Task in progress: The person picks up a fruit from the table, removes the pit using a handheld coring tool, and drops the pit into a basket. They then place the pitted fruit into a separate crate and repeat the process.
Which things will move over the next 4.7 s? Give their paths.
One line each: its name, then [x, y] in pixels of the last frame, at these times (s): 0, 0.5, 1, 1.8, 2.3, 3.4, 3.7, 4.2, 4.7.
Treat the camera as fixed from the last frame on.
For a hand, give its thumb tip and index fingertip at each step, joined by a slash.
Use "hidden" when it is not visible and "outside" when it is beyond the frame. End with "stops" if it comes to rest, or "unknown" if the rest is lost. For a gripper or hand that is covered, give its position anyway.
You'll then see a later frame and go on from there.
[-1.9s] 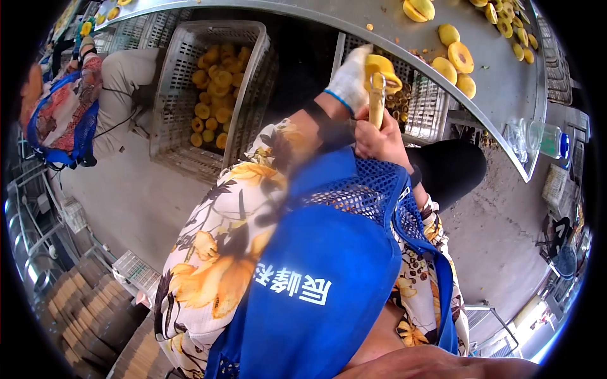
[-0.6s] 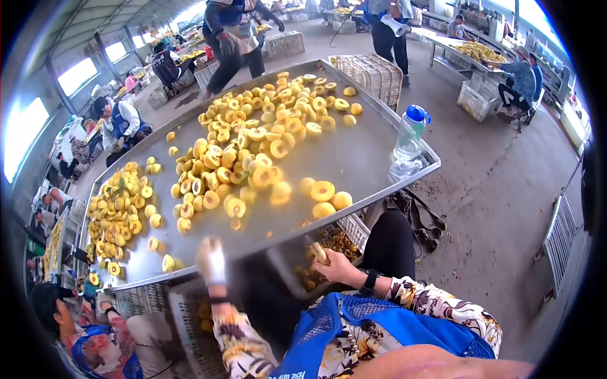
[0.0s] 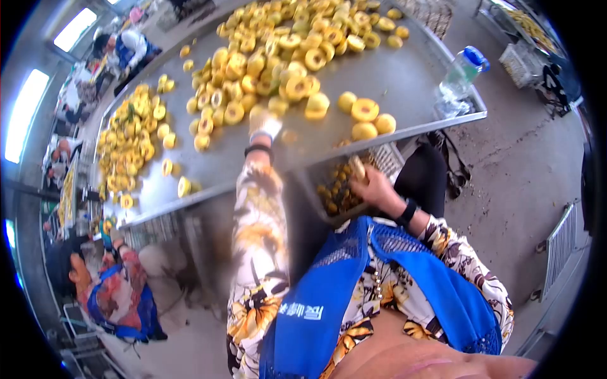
wooden-handled coring tool: [358, 168] [341, 133] [340, 154] [338, 187] [340, 155] [327, 190] stops
yellow peach half: hidden [326, 151] [322, 156] [325, 174] [324, 167] [313, 182] [315, 172] [320, 174] [320, 171]
left hand: [279, 119]/[270, 117] [313, 146]/[305, 134] [300, 147]/[313, 145] [310, 143]/[326, 159] [305, 152]/[317, 153] [316, 167]/[320, 166] [303, 152]/[311, 157] [309, 155]/[315, 158] [309, 154]/[315, 159]
right hand: [353, 180]/[358, 176] [336, 146]/[331, 150] [333, 162]/[337, 163] [334, 194]/[336, 185] [331, 163]/[339, 154] [331, 199]/[336, 193] [323, 196]/[328, 194] [326, 197]/[329, 194] [325, 204]/[327, 204]

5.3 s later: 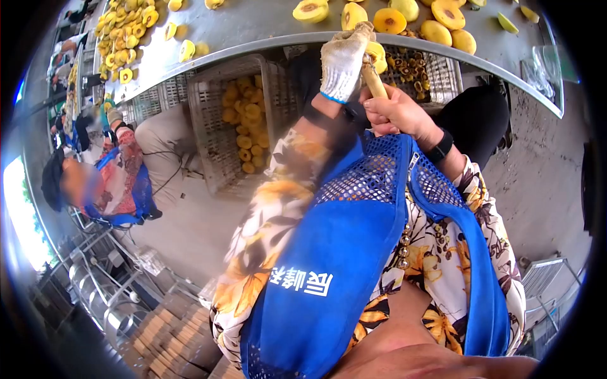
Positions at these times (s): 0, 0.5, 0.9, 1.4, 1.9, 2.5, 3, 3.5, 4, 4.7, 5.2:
wooden-handled coring tool: [374, 81] [396, 72] [391, 75] [383, 30] [368, 54] [366, 76] [361, 82] [362, 82] [366, 85] [387, 85] [430, 52]
yellow peach half: [374, 58] [314, 59] hidden hidden hidden hidden hidden hidden hidden hidden hidden
yellow peach half: [310, 10] [310, 10] [310, 10] [344, 13] [341, 45] [350, 58] [348, 62] [355, 57] [366, 60] hidden hidden
yellow peach half: [354, 17] [354, 17] [354, 17] [354, 17] [354, 17] [354, 17] [354, 17] [354, 17] [354, 17] [354, 17] [370, 16]
left hand: [367, 29]/[373, 39] [286, 37]/[307, 42] [281, 18]/[262, 22] outside/[332, 0] [318, 28]/[339, 29] [338, 33]/[352, 38] [334, 35]/[346, 41] [346, 43]/[352, 40] [357, 44]/[363, 41] [246, 48]/[232, 49] [378, 11]/[361, 4]
right hand: [366, 104]/[364, 100] [381, 88]/[383, 85] [380, 91]/[382, 88] [364, 44]/[378, 29] [366, 71]/[380, 61] [370, 91]/[378, 85] [357, 102]/[359, 99] [358, 106]/[358, 103] [361, 111]/[359, 105] [384, 101]/[386, 95] [413, 62]/[413, 56]

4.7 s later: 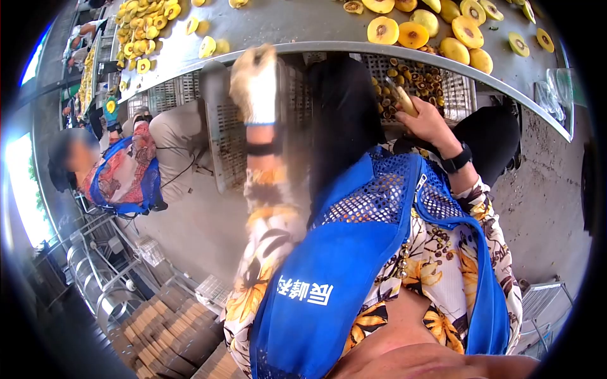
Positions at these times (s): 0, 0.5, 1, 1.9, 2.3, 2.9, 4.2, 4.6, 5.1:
wooden-handled coring tool: [403, 99] [448, 69] [418, 42] [387, 96] [385, 89] [383, 98] [382, 110] [383, 99] [398, 85]
yellow peach half: [382, 30] [393, 30] [384, 36] [369, 79] [374, 66] [385, 71] [384, 85] [373, 64] [304, 73]
left hand: [269, 50]/[255, 50] [400, 25]/[384, 17] [369, 31]/[362, 24] [383, 68]/[382, 54] [359, 43]/[375, 49] [380, 51]/[387, 58] [382, 58]/[389, 71] [347, 41]/[380, 55] [278, 59]/[304, 58]
right hand: [399, 115]/[401, 109] [430, 78]/[430, 72] [399, 47]/[394, 54] [390, 112]/[393, 102] [377, 107]/[380, 104] [380, 111]/[381, 101] [376, 130]/[374, 125] [377, 130]/[372, 123] [385, 102]/[389, 101]

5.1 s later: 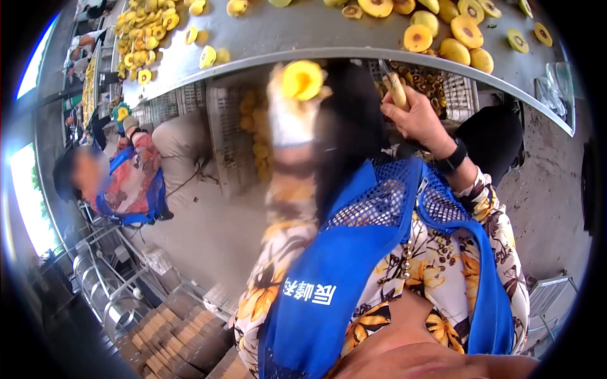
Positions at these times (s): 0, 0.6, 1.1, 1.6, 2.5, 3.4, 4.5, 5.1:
wooden-handled coring tool: [396, 88] [425, 86] [422, 30] [449, 29] [401, 71] [391, 93] [398, 102] [411, 84]
yellow peach half: hidden [380, 1] [387, 5] [415, 21] [381, 50] [385, 68] [400, 74] [375, 69]
left hand: [276, 68]/[302, 66] outside outside [414, 13]/[397, 10] [358, 28]/[373, 35] [370, 47]/[377, 50] [387, 47]/[396, 54] [338, 42]/[371, 47]
right hand: [384, 106]/[388, 105] [412, 100]/[412, 99] [407, 44]/[414, 48] [433, 35]/[441, 41] [399, 88]/[410, 78] [388, 109]/[392, 105] [394, 130]/[389, 122] [400, 99]/[406, 90]

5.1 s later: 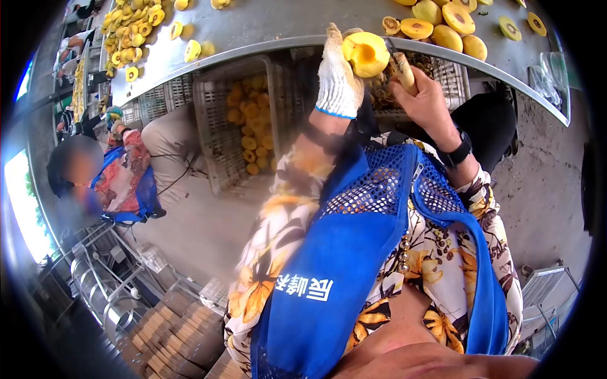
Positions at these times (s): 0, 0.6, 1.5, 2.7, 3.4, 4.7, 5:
wooden-handled coring tool: [403, 69] [423, 71] [414, 42] [386, 84] [448, 79] [403, 45] [398, 55]
orange-yellow peach half: [416, 28] [416, 28] [391, 57] [384, 60] hidden hidden hidden
large yellow peach half: [458, 19] [458, 19] [458, 19] [458, 19] [464, 18] [373, 24] [382, 27]
left hand: [326, 28]/[360, 33] [289, 50]/[280, 48] [410, 61]/[387, 32] [370, 34]/[380, 46] [466, 8]/outside [359, 10]/[365, 8] [362, 10]/[363, 7]
right hand: [392, 85]/[397, 76] [414, 83]/[421, 79] [399, 58]/[392, 59] [391, 96]/[385, 111] [434, 89]/[434, 90] [394, 60]/[409, 53] [392, 72]/[404, 68]

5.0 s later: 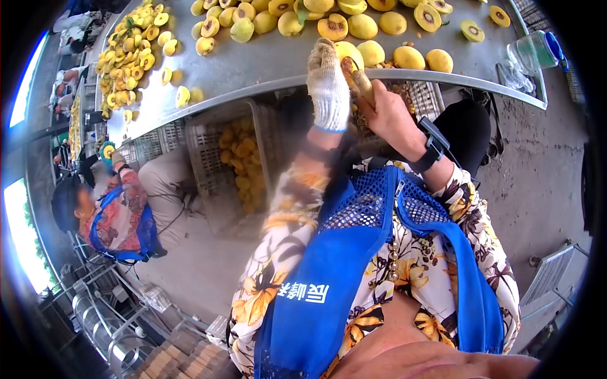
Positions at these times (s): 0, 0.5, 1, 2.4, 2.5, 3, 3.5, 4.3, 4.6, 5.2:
wooden-handled coring tool: [363, 85] [356, 96] [380, 116] [388, 59] [385, 58] [362, 93] [360, 105] [355, 116] stops
large yellow peach half: [347, 61] [349, 74] [307, 81] hidden hidden hidden hidden hidden hidden hidden
yellow peach half: [333, 27] [333, 27] [333, 27] [368, 61] [363, 70] [341, 84] [344, 87] [351, 91] [330, 80] [291, 106]
left hand: [326, 48]/[328, 44] [343, 64]/[346, 48] [270, 62]/[300, 60] [372, 76]/[364, 39] [372, 83]/[355, 43] [327, 72]/[334, 68] [338, 71]/[338, 70] [337, 64]/[351, 73] [303, 58]/[336, 70] [263, 85]/[283, 87]
right hand: [359, 102]/[370, 96] [352, 119]/[350, 118] [375, 134]/[369, 126] [380, 73]/[376, 71] [373, 70]/[367, 72] [358, 110]/[371, 103] [362, 127]/[367, 117] [351, 140]/[350, 136] [351, 150]/[348, 143] [355, 131]/[362, 123]

